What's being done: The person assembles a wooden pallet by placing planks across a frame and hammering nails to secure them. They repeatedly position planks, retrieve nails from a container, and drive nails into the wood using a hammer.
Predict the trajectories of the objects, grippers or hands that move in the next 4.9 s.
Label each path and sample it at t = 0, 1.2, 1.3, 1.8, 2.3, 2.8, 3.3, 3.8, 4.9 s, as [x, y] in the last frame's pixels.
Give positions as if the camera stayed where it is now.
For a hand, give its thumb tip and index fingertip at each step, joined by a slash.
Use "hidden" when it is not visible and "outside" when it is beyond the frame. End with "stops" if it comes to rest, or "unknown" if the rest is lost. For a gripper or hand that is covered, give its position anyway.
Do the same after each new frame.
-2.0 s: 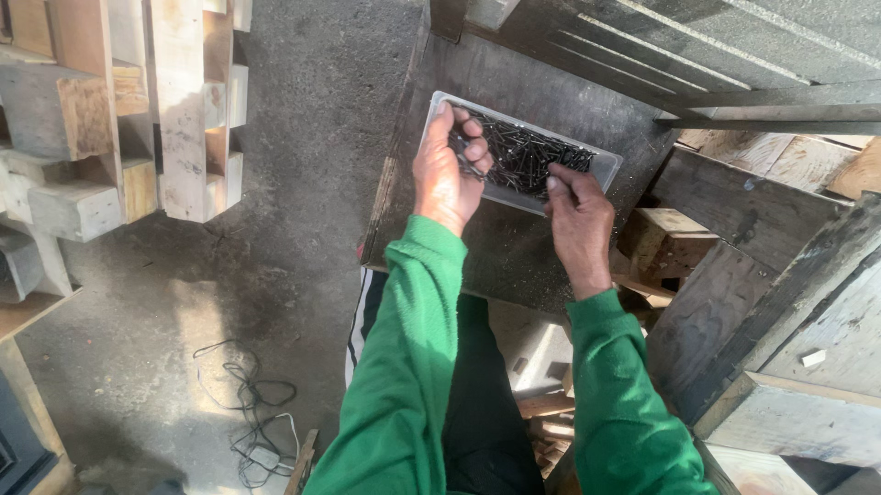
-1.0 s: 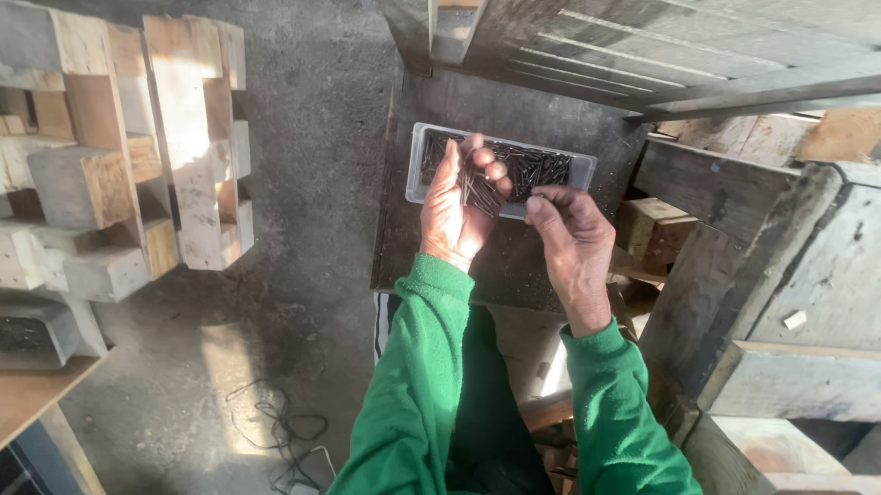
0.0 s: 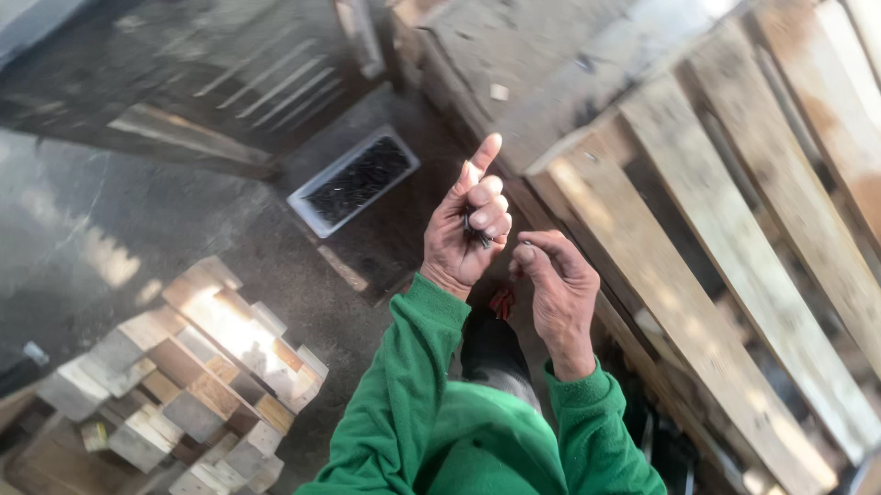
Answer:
claw hammer with black grip: hidden [781, 414] [781, 414] [781, 414] [785, 406] [805, 406] [826, 398] [810, 376] [818, 370]
handful of nails: [476, 231] [757, 298] [764, 288] [824, 344] hidden hidden hidden hidden hidden
single nail: hidden hidden [781, 314] [833, 352] [856, 344] [843, 322] [829, 324] stops
left hand: [461, 166]/[497, 141] [779, 256]/[783, 274] [796, 241]/[791, 262] [853, 354]/[834, 354] [871, 347]/[864, 339] [849, 328]/[842, 324] [835, 329]/[827, 322] [836, 330]/[829, 325] [848, 275]/[845, 268]
right hand: [523, 251]/[522, 237] [778, 332]/[771, 324] [795, 326]/[787, 319] [843, 360]/[834, 354] [766, 424]/[793, 439] [787, 430]/[778, 421] [818, 421]/[790, 413] [801, 403]/[779, 398] [805, 396]/[781, 397]

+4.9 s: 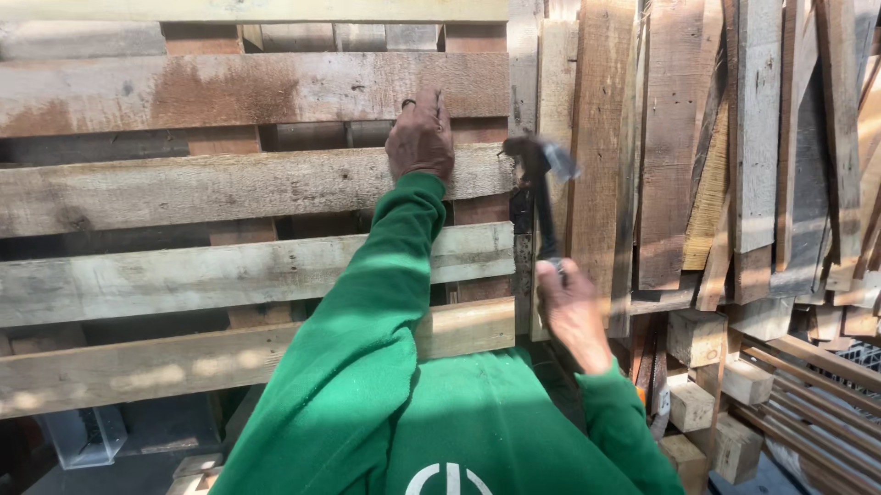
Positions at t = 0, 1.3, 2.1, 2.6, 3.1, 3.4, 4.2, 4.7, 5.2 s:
claw hammer with black grip: [542, 209] [563, 223] [532, 315] [523, 333] [519, 337] [529, 343] [572, 349] [557, 350] [527, 332]
left hand: [440, 108]/[435, 101] [412, 107]/[412, 97] [467, 242]/[471, 241] [475, 239]/[488, 250] [465, 250]/[454, 246] [489, 247]/[483, 245] [504, 251]/[503, 243] [465, 276]/[446, 225] [463, 303]/[438, 220]
right hand: [538, 267]/[537, 278] [549, 291]/[550, 283] [529, 371]/[524, 374] [509, 388]/[504, 398] [506, 391]/[501, 402] [513, 403]/[508, 411] [543, 415]/[536, 398] [535, 418]/[529, 405] [510, 390]/[512, 398]

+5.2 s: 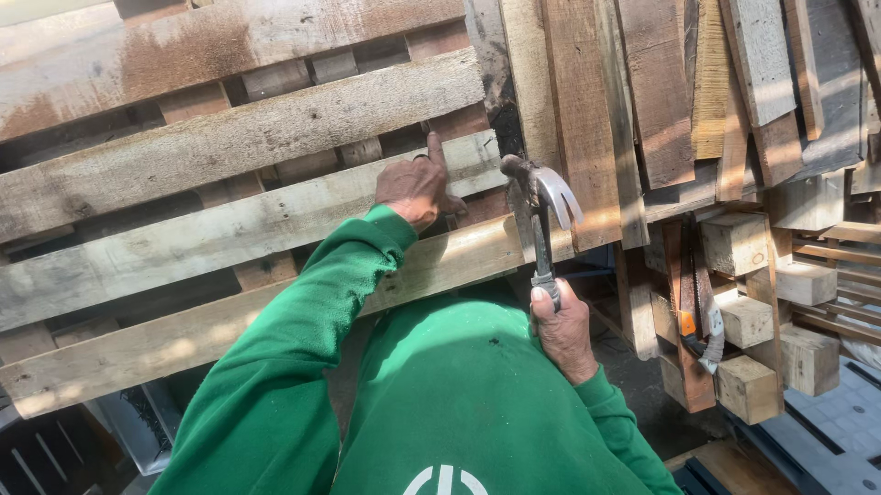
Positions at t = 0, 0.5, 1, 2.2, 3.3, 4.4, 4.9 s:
claw hammer with black grip: [540, 231] [534, 226] [575, 186] [809, 320] [521, 40] [506, 63] [502, 9]
handful of nails: hidden hidden [398, 165] [385, 157] outside hidden hidden
left hand: [468, 213]/[428, 135] [467, 210]/[429, 135] [412, 149]/[399, 144] [399, 149]/[394, 136] outside outside outside
right hand: [531, 289]/[535, 300] [533, 288]/[530, 292] [572, 261]/[565, 263] [735, 334]/[706, 273] [522, 106]/[517, 132] [512, 118]/[510, 133] [515, 66]/[513, 93]

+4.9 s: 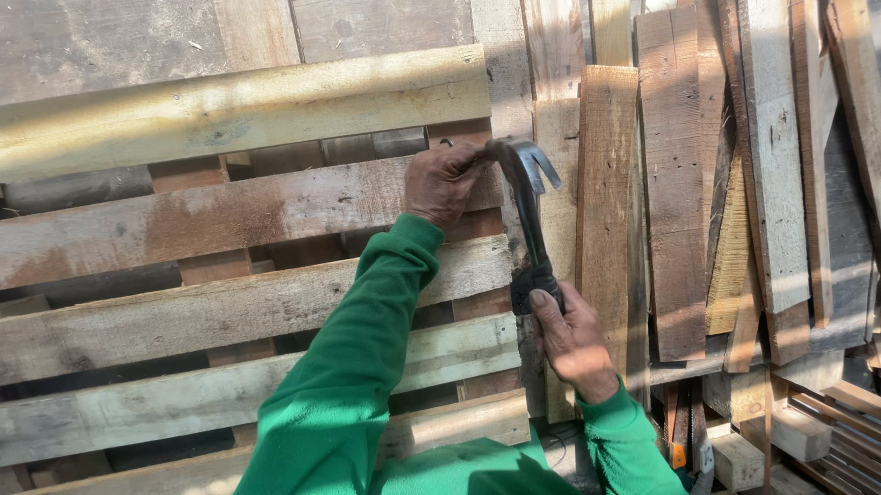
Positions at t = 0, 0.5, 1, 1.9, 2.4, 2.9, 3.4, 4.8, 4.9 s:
claw hammer with black grip: [531, 231] [533, 222] [558, 264] [615, 258] [739, 160] [737, 237] [563, 201] [525, 184] [522, 182]
handful of nails: hidden hidden hidden hidden [373, 158] [363, 151] [392, 175] [436, 110] [437, 115]
left hand: [487, 163]/[489, 160] [455, 155]/[446, 157] [467, 235]/[439, 144] [462, 176]/[431, 133] [386, 153]/[384, 144] [383, 144]/[382, 147] [383, 131]/[391, 127] [420, 53]/[452, 58] [425, 57]/[453, 61]
right hand: [541, 299]/[533, 303] [544, 291]/[541, 303] [567, 299]/[531, 315] [594, 351]/[569, 335] [705, 309]/[651, 306] [654, 308]/[613, 297] [562, 301]/[549, 291] [531, 232]/[525, 249] [527, 233]/[523, 250]

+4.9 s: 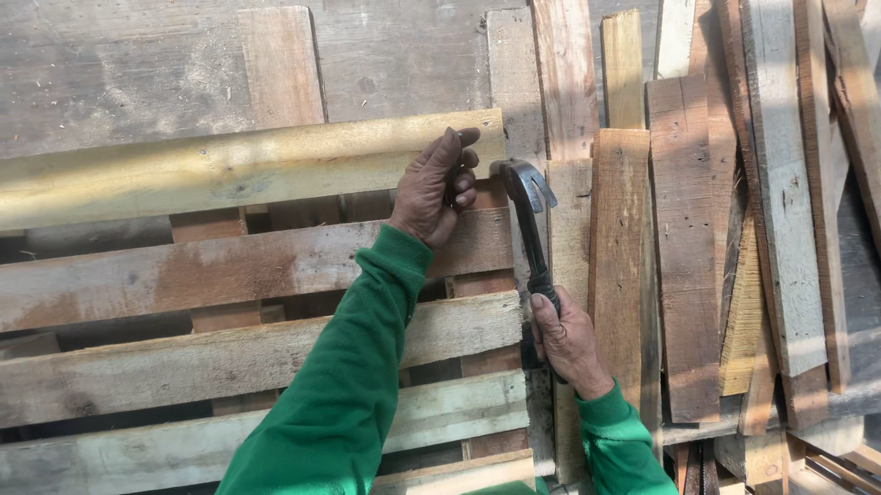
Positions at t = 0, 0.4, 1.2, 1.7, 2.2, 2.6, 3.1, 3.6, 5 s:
claw hammer with black grip: [531, 247] [537, 246] [542, 245] [558, 245] [550, 242] [601, 234] [584, 226] [567, 231] [805, 351]
handful of nails: [453, 186] [452, 197] [453, 184] hidden hidden hidden [373, 113] [372, 109] hidden
left hand: [445, 135]/[471, 137] [454, 150]/[465, 162] [460, 144]/[467, 143] [507, 146]/[498, 142] [511, 156]/[503, 153] [493, 153]/[495, 118] [377, 86]/[381, 87] [381, 90]/[358, 73] [442, 122]/[442, 113]
right hand: [535, 300]/[530, 312] [541, 296]/[533, 311] [548, 301]/[538, 317] [555, 304]/[545, 313] [550, 307]/[541, 313] [589, 322]/[572, 309] [583, 291]/[566, 299] [579, 285]/[566, 304] [613, 293]/[599, 283]

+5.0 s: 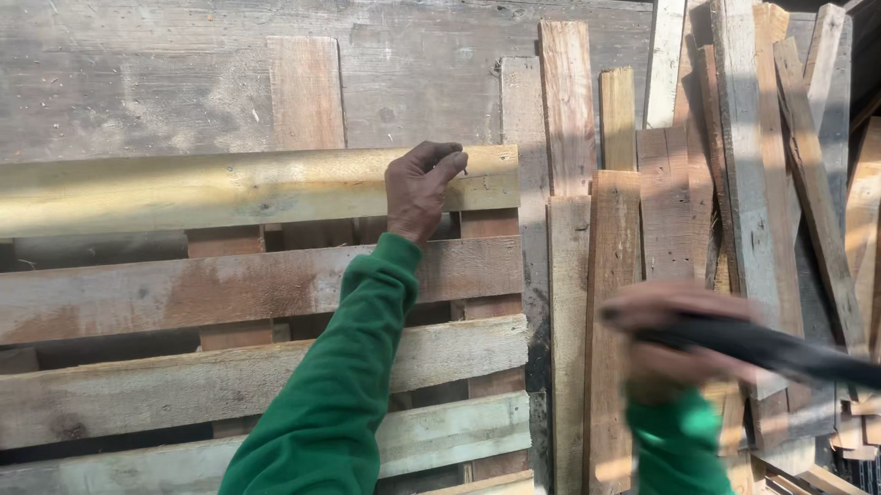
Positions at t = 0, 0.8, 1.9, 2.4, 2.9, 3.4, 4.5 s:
claw hammer with black grip: [798, 360] [551, 252] [772, 362] [795, 344] [837, 288] [791, 302] [551, 346]
handful of nails: hidden hidden [408, 149] [380, 145] [393, 150] hidden [466, 342]
left hand: [462, 158]/[460, 150] [469, 164]/[458, 144] [424, 133]/[413, 114] [393, 125]/[385, 123] [410, 130]/[383, 123] [390, 124]/[388, 120] [462, 304]/[464, 313]
right hand: [632, 315]/[614, 306] [560, 310]/[549, 321] [659, 376]/[632, 328] [828, 381]/[811, 298] [764, 334]/[730, 292] [753, 344]/[708, 284] [557, 393]/[547, 391]

